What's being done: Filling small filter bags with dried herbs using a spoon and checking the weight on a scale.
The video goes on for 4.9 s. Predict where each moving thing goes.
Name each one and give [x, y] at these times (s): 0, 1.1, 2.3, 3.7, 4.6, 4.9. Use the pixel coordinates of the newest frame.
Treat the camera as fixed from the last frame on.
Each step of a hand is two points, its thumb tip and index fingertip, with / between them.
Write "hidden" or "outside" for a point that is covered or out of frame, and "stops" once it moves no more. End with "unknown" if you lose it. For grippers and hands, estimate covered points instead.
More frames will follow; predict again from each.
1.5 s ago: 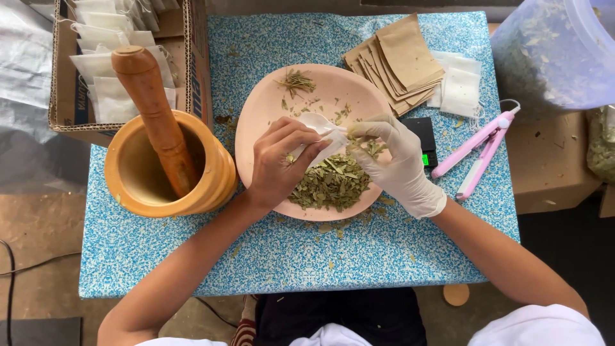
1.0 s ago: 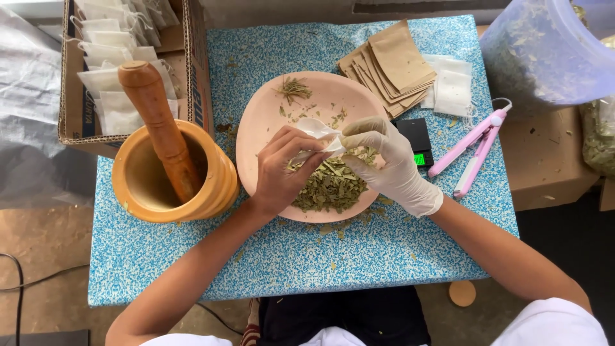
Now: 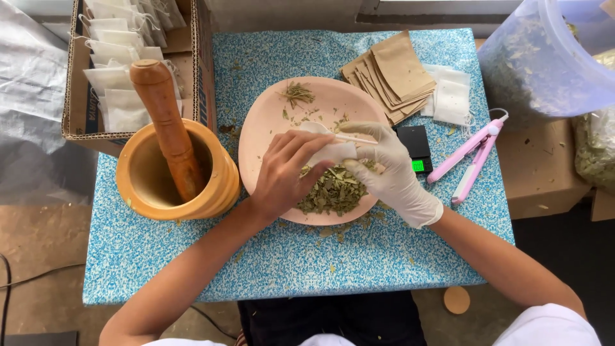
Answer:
white filter bag: [333, 153] [332, 155] [283, 134] [298, 140] stops
white plastic spoon: [336, 136] [336, 136] [315, 126] [366, 132] [352, 145] [366, 131]
left hand: [336, 161]/[336, 142] [338, 163]/[336, 140] [299, 140]/[278, 119] [312, 148]/[295, 127] [315, 151]/[298, 128] [316, 153]/[301, 127]
right hand: [344, 159]/[337, 150] [336, 174]/[326, 156] [334, 115]/[324, 117] [378, 130]/[382, 118] [365, 127]/[358, 134] [383, 107]/[374, 115]

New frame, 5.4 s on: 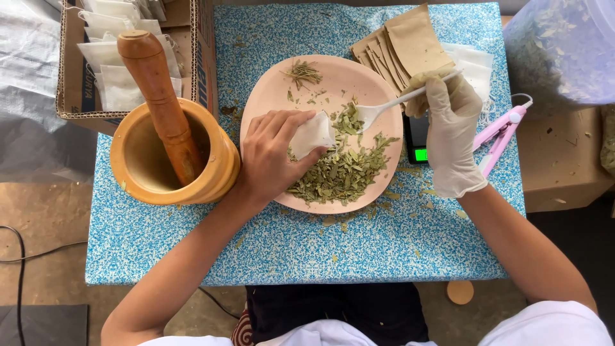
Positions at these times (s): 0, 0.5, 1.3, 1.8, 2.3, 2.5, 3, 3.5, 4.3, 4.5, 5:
white plastic spoon: [396, 102] [377, 121] [359, 147] [376, 138] [364, 115] [352, 136] [388, 129] [378, 112] [361, 134] [351, 144] [345, 141]
left hand: [326, 146]/[314, 115] [326, 148]/[315, 117] [322, 146]/[318, 120] [318, 143]/[314, 118] [314, 135]/[303, 108] [316, 135]/[303, 108] [316, 135]/[303, 109] [318, 137]/[303, 108] [321, 140]/[310, 112] stops
right hand: [431, 75]/[414, 88] [405, 107]/[393, 112] [377, 152]/[367, 144] [409, 140]/[390, 137] [392, 108]/[374, 103] [373, 123]/[359, 121] [410, 104]/[392, 110] [406, 93]/[393, 96] [380, 131]/[370, 131] [361, 146]/[350, 140] [369, 145]/[353, 143]

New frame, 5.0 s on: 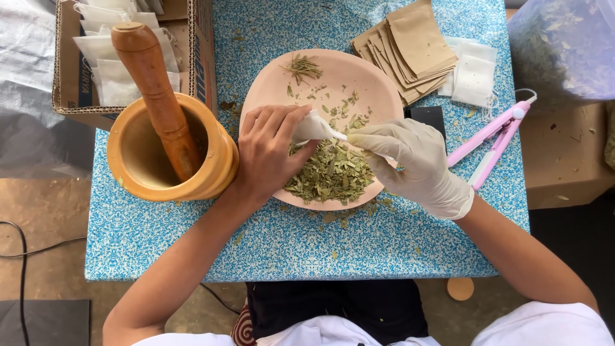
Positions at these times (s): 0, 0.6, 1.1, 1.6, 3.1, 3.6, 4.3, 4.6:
white filter bag: [310, 128] [303, 118] [302, 119] [305, 120] [309, 131] [308, 130] [299, 117] [295, 114]
white plastic spoon: [346, 137] [354, 111] [373, 126] [377, 110] [376, 121] [377, 111] [362, 123] [353, 146]
left hand: [318, 135]/[310, 108] [311, 126]/[300, 100] [311, 126]/[300, 100] [314, 129]/[302, 102] [323, 141]/[311, 111] [322, 140]/[310, 110] [304, 124]/[298, 95] [298, 119]/[292, 92]
right hand: [370, 141]/[354, 139] [383, 113]/[367, 109] [395, 111]/[377, 110] [403, 97]/[389, 96] [413, 107]/[395, 119] [414, 99]/[401, 102] [394, 114]/[378, 112] [378, 128]/[365, 129]

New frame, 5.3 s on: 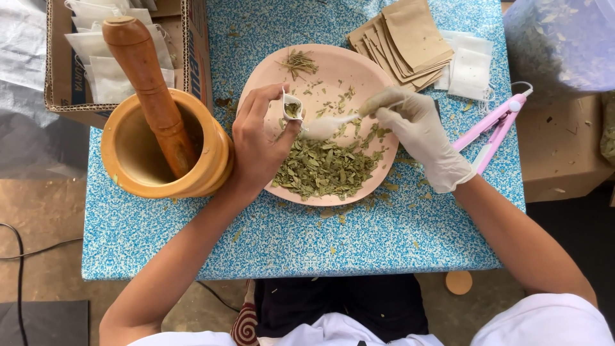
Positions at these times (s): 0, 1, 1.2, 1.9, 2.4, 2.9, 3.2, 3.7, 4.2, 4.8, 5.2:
white filter bag: [292, 109] [298, 114] [302, 119] [303, 125] [303, 126] [303, 124] [305, 125] [303, 124] [298, 114] [321, 144] [337, 124]
white plastic spoon: [347, 119] [371, 110] [380, 101] [372, 106] [371, 109] [384, 102] [381, 104] [356, 126] [339, 109] [322, 110] [322, 110]
left hand: [299, 115]/[289, 88] [304, 124]/[297, 95] [310, 130]/[303, 102] [315, 133]/[304, 105] [315, 133]/[306, 103] [313, 131]/[306, 102] [313, 134]/[307, 103] [312, 131]/[305, 102] [311, 124]/[299, 90] [328, 149]/[344, 122] [320, 138]/[325, 128]
right hand: [378, 112]/[362, 110] [400, 95]/[388, 96] [419, 84]/[404, 88] [411, 104]/[397, 107] [412, 105]/[397, 109] [430, 90]/[417, 94] [424, 94]/[411, 99] [387, 133]/[377, 139] [362, 130]/[349, 118] [334, 154]/[329, 130] [347, 135]/[348, 128]

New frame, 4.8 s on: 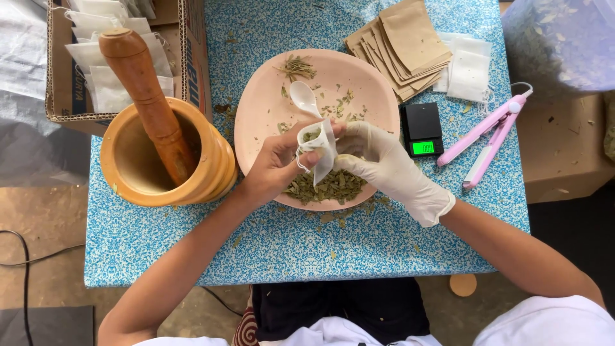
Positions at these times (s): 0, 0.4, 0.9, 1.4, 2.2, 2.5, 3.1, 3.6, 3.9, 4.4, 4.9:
white filter bag: [318, 149] [334, 128] [340, 141] [343, 145] [347, 161] [345, 141] [341, 146] [334, 126] [372, 98] [399, 118] [385, 101]
left hand: [324, 154]/[340, 127] [317, 143]/[322, 133] [326, 145]/[326, 146] [328, 147]/[330, 147] [328, 152]/[332, 142] [334, 172]/[332, 130] [335, 161]/[334, 151] [328, 149]/[324, 141] [330, 152]/[331, 139] [380, 128]/[381, 99] [377, 104]/[372, 102]
right hand: [332, 159]/[327, 135] [344, 140]/[345, 133] [344, 139]/[349, 132] [342, 145]/[348, 134] [349, 149]/[354, 142] [355, 135]/[357, 134] [344, 141]/[350, 142] [357, 129]/[360, 121] [393, 100]/[392, 85] [415, 101]/[427, 77] [390, 104]/[397, 94]

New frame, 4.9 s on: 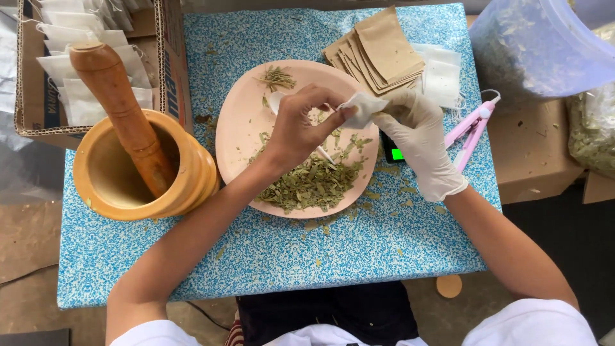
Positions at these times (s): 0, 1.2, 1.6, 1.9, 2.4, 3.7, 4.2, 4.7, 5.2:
white filter bag: [361, 110] [351, 137] [351, 132] [350, 135] [365, 130] [404, 113] [417, 116] [415, 121] [415, 121]
left hand: [353, 113]/[349, 111] [354, 117]/[351, 119] [353, 114]/[353, 120] [362, 122]/[355, 124] [358, 117]/[358, 109] [395, 130]/[386, 121] [401, 110]/[400, 105] [394, 107]/[394, 107] [393, 108]/[391, 109]
right hand: [367, 113]/[374, 103] [357, 128]/[363, 119] [353, 129]/[357, 125] [355, 132]/[362, 130] [365, 119]/[373, 121] [414, 96]/[415, 80] [429, 98]/[428, 94] [442, 68]/[441, 81] [441, 65]/[471, 99]

